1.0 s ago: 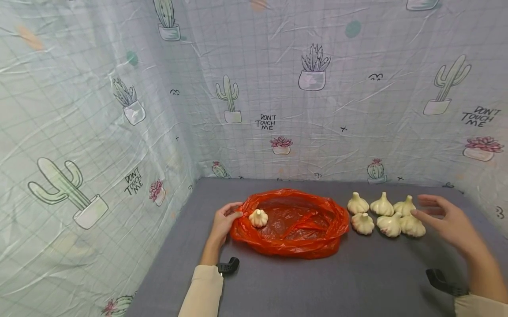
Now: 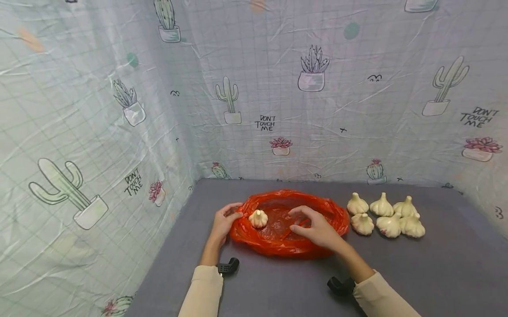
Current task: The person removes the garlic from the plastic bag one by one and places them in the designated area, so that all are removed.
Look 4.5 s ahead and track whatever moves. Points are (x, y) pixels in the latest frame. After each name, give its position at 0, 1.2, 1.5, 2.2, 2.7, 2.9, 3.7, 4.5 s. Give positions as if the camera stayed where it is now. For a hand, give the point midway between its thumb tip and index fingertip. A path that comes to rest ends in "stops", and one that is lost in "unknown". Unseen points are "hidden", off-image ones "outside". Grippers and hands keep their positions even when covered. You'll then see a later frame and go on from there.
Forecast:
white garlic bulb: (258, 219) (258, 219) (258, 219) (259, 218) (261, 217) (262, 216) (270, 216) (284, 217)
right hand: (288, 223) (257, 218) (255, 218) (256, 219) (259, 217) (259, 217) (268, 216) (282, 218)

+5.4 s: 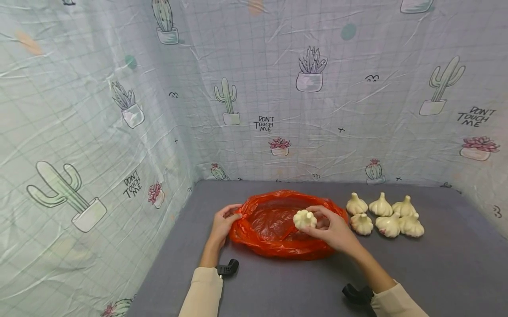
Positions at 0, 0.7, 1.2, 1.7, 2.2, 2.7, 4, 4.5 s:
white garlic bulb: (305, 220) (326, 223) (344, 223) (358, 228) (367, 233) (368, 238) (369, 243) (370, 245)
right hand: (304, 221) (327, 223) (344, 222) (359, 227) (369, 233) (370, 238) (372, 242) (377, 241)

